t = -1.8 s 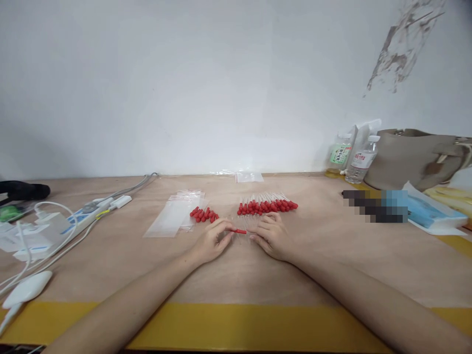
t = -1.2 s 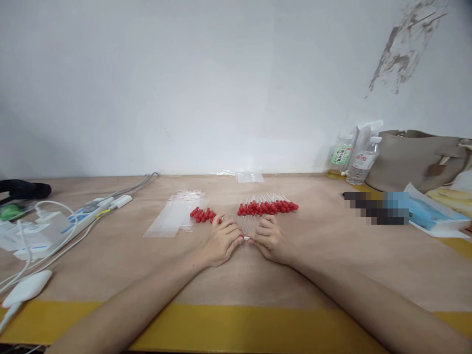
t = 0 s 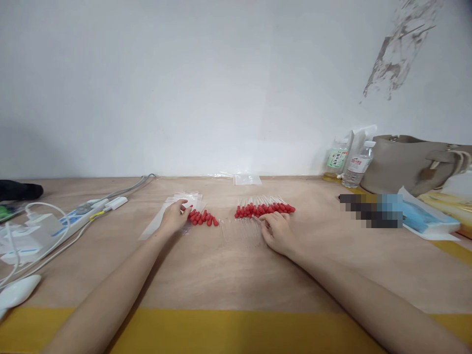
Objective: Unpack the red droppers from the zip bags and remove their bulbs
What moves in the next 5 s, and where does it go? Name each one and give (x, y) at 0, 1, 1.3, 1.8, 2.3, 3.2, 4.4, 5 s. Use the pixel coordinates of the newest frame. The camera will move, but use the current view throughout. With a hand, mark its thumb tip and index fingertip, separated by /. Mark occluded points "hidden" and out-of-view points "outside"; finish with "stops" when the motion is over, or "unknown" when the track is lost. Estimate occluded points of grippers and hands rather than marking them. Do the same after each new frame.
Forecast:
red dropper bulb: hidden (235, 208) (231, 206) (236, 235) (238, 239) (209, 220) hidden hidden
clear glass dropper tube: hidden hidden (238, 198) (250, 236) (247, 239) (260, 224) hidden hidden
red dropper bulb: hidden hidden hidden hidden hidden hidden (239, 211) (228, 212)
left hand: (190, 206)/(188, 202) (240, 204)/(234, 211) (230, 205)/(227, 211) (232, 238)/(230, 241) (242, 241)/(242, 239) (210, 218)/(215, 220) (243, 213)/(238, 210) (225, 216)/(224, 215)
right hand: (265, 224)/(260, 222) (263, 219)/(267, 231) (263, 219)/(263, 211) (250, 238)/(247, 230) (248, 240)/(248, 241) (264, 227)/(257, 223) (253, 233)/(253, 226) (266, 219)/(264, 207)

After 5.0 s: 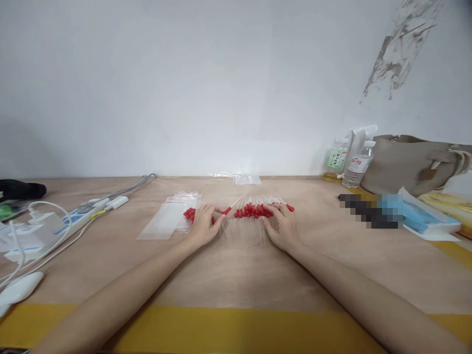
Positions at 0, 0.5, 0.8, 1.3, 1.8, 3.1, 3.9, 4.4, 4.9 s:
red dropper bulb: (226, 211) (233, 232) (236, 237) (235, 241) (195, 201) hidden hidden hidden hidden
clear glass dropper tube: (236, 202) (247, 234) (245, 238) (245, 241) (252, 219) hidden hidden hidden hidden
red dropper bulb: hidden hidden hidden hidden hidden (235, 207) (233, 236) (236, 241) (222, 233)
clear glass dropper tube: hidden hidden hidden hidden hidden (240, 199) (247, 236) (245, 241) (259, 231)
left hand: (223, 215)/(223, 215) (228, 234)/(231, 229) (238, 240)/(239, 235) (237, 241)/(237, 242) (194, 205)/(198, 201) (234, 206)/(228, 212) (236, 239)/(236, 231) (238, 242)/(238, 244) (226, 234)/(229, 238)
right hand: (264, 218)/(262, 207) (250, 236)/(246, 232) (248, 239)/(248, 244) (252, 240)/(246, 239) (258, 222)/(250, 217) (261, 222)/(259, 222) (249, 236)/(248, 237) (248, 244)/(247, 244) (263, 231)/(255, 232)

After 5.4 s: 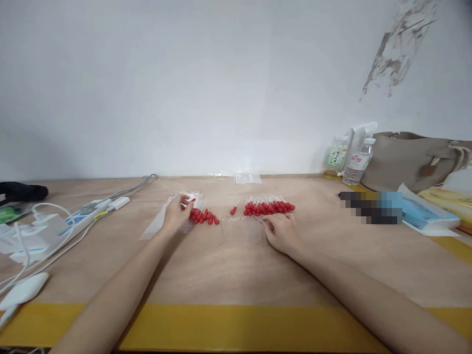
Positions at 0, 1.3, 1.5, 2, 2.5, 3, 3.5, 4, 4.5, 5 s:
red dropper bulb: (233, 210) (227, 206) (231, 230) (236, 232) (237, 237) (203, 212) (198, 208) hidden hidden hidden
clear glass dropper tube: (239, 202) (236, 198) (245, 224) (247, 233) (247, 237) (259, 216) (262, 221) hidden hidden hidden
left hand: (192, 203)/(190, 199) (227, 210)/(224, 211) (230, 230)/(226, 230) (239, 234)/(240, 230) (239, 237)/(239, 241) (207, 213)/(213, 214) (203, 207)/(205, 207) (203, 210)/(210, 198) (204, 213)/(211, 199) (228, 214)/(228, 209)
right hand: (267, 223)/(261, 221) (267, 218)/(265, 208) (256, 232)/(252, 213) (249, 234)/(247, 235) (251, 238)/(248, 238) (268, 221)/(260, 216) (265, 224)/(259, 221) (251, 237)/(255, 226) (251, 239)/(254, 226) (261, 223)/(262, 216)

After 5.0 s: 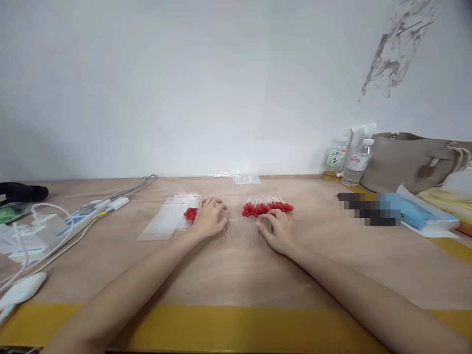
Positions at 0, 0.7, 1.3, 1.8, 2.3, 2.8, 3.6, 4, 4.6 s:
red dropper bulb: hidden (239, 201) (231, 228) (238, 239) (239, 244) (236, 248) (176, 202) (184, 211) (184, 211)
clear glass dropper tube: hidden (243, 193) (250, 229) (247, 240) (247, 245) (248, 248) (265, 223) hidden hidden
left hand: (226, 215)/(227, 210) (237, 202)/(235, 206) (226, 229)/(226, 228) (240, 243)/(241, 238) (239, 244)/(240, 247) (233, 244)/(232, 250) (181, 202)/(180, 199) (233, 210)/(232, 206) (246, 201)/(243, 207)
right hand: (259, 224)/(260, 217) (268, 214)/(264, 215) (268, 216)/(262, 215) (248, 242)/(245, 244) (251, 247)/(247, 247) (263, 247)/(248, 246) (270, 228)/(264, 226) (263, 228)/(265, 221) (267, 230)/(264, 217)

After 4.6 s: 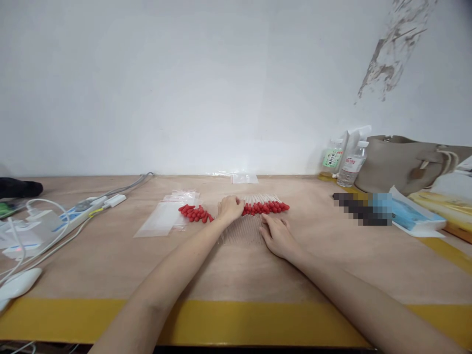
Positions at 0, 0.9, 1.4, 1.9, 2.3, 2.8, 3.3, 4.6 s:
red dropper bulb: (239, 203) (232, 231) (233, 242) (231, 245) (218, 223) (229, 221) (254, 216) (284, 217)
clear glass dropper tube: hidden (247, 231) (242, 242) (243, 245) (259, 222) hidden hidden hidden
left hand: (243, 200)/(240, 206) (229, 233)/(228, 232) (236, 243)/(233, 244) (233, 245)/(228, 250) (217, 223)/(223, 221) (229, 227)/(230, 219) (239, 246)/(234, 231) (267, 208)/(267, 208)
right hand: (263, 228)/(261, 216) (254, 237)/(248, 228) (245, 242)/(248, 249) (249, 245)/(245, 245) (264, 223)/(257, 217) (243, 238)/(246, 225) (260, 214)/(257, 218) (281, 219)/(284, 224)

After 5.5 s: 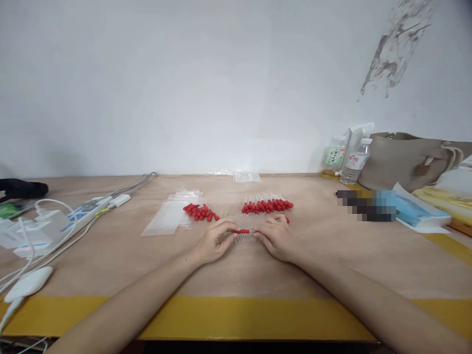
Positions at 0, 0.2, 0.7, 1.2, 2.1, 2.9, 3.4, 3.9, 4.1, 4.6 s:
red dropper bulb: (243, 231) (243, 234) (241, 238) (240, 240) (192, 206) hidden hidden hidden hidden hidden
clear glass dropper tube: (254, 232) (251, 235) (250, 240) (251, 241) (270, 223) hidden hidden hidden hidden hidden
glass dropper with red bulb: hidden hidden hidden hidden hidden (245, 206) (239, 208) (246, 233) (244, 233) (245, 239)
left hand: (237, 235)/(243, 231) (244, 241)/(246, 234) (243, 240)/(245, 241) (237, 239)/(239, 242) (199, 204)/(196, 201) (250, 207)/(245, 207) (235, 211)/(235, 210) (236, 234)/(239, 231) (243, 239)/(245, 229) (242, 239)/(240, 242)
right hand: (256, 234)/(252, 234) (253, 237)/(253, 242) (255, 240)/(255, 242) (266, 236)/(259, 236) (274, 224)/(271, 225) (285, 219)/(279, 216) (277, 218)/(273, 206) (255, 235)/(252, 231) (253, 235)/(252, 238) (254, 240)/(254, 242)

